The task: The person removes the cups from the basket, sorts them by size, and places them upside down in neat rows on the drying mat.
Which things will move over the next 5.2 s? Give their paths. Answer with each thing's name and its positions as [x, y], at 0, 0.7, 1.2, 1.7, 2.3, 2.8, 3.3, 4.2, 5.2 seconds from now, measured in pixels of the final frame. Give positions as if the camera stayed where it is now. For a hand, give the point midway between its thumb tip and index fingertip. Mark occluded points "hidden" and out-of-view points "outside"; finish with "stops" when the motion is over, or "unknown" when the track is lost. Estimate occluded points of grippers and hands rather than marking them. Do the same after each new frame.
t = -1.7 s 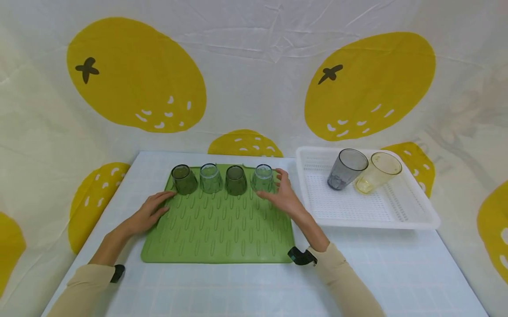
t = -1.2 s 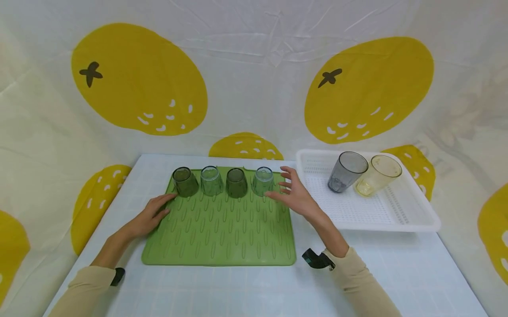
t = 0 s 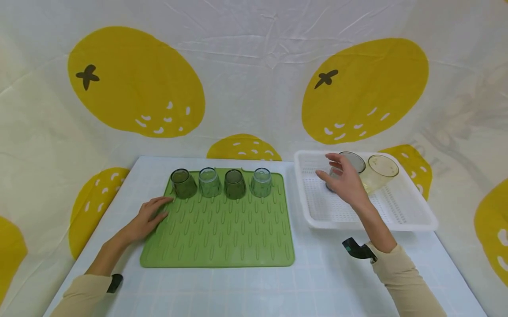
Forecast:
tall gray translucent cup: [348, 168] [348, 168] [340, 173] [335, 172] [334, 171] [338, 172] [340, 175] [331, 177] [295, 183]
left hand: [166, 209] [165, 209] [165, 208] [165, 209] [165, 209] [165, 209] [166, 209] [185, 201] [226, 189]
right hand: [324, 165] [349, 157] [350, 163] [342, 168] [339, 164] [340, 162] [343, 168] [335, 172] [296, 179]

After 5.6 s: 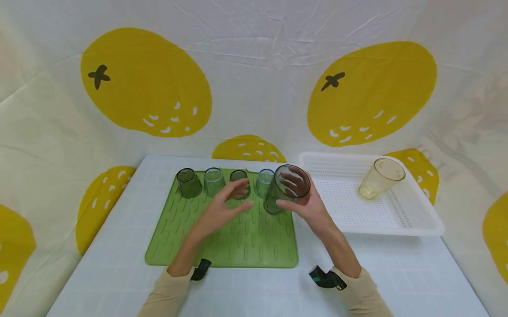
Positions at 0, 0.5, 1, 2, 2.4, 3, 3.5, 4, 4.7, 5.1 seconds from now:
tall gray translucent cup: [285, 188] [273, 193] [267, 196] [253, 197] [252, 200] [256, 199] [253, 198] [251, 198] [249, 194] [239, 193]
left hand: [249, 194] [264, 200] [266, 201] [255, 194] [244, 193] [238, 203] [243, 211] [244, 213] [210, 208] [190, 207]
right hand: [284, 186] [271, 190] [262, 193] [262, 201] [260, 206] [268, 194] [264, 183] [254, 186] [248, 185] [237, 183]

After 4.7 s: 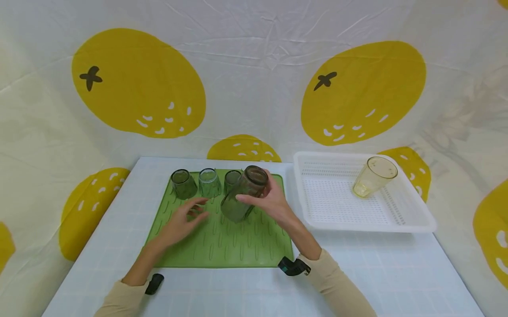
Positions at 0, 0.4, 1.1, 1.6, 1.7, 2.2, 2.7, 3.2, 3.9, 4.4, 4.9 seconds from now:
tall gray translucent cup: [244, 194] [233, 193] [217, 195] [206, 199] [204, 202] [195, 210] [189, 218] stops
left hand: [205, 209] [185, 207] [167, 206] stops
right hand: [242, 184] [231, 183] [213, 186] [201, 190] [199, 192] [186, 204] [177, 214] [177, 212] [194, 211] [217, 206] [246, 194]

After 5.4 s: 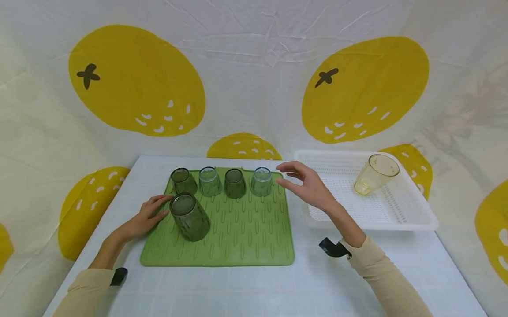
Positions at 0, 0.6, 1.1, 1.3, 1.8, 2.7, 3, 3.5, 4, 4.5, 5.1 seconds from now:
left hand: [166, 207] [166, 206] [166, 207] [166, 207] [166, 206] [166, 206] [166, 206] [166, 207] [166, 204] [163, 197] [166, 184]
right hand: [277, 176] [315, 161] [351, 153] [363, 151] [380, 153] [382, 168] [379, 166] [375, 159] [373, 158] [375, 162] [369, 165]

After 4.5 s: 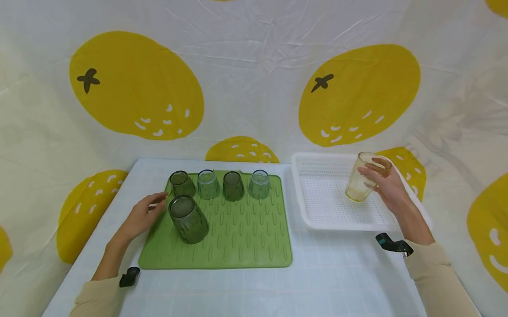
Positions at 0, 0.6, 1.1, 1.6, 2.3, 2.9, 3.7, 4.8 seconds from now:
tall yellow translucent cup: [364, 177] [362, 179] [352, 179] [341, 179] [314, 183] [292, 188] [271, 202] [256, 204]
left hand: [162, 199] [165, 186] [183, 182] [207, 182] [242, 192] [265, 202] [269, 204] [250, 196]
right hand: [370, 164] [364, 167] [355, 169] [342, 173] [314, 181] [286, 189] [266, 201] [262, 219]

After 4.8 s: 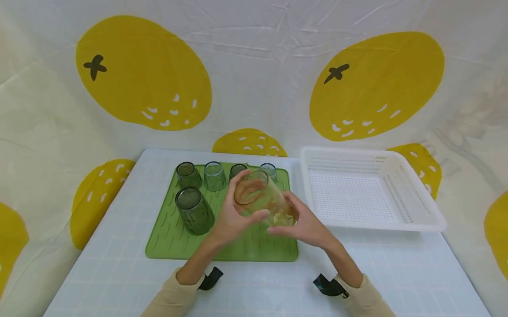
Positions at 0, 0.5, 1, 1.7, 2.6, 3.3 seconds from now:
tall yellow translucent cup: [264, 200] [268, 203] [267, 200] [260, 195] [255, 205] [255, 208]
left hand: [258, 191] [251, 198] [250, 205] [251, 206] [247, 214] [240, 208]
right hand: [269, 214] [280, 206] [281, 193] [269, 182] [251, 199] [251, 203]

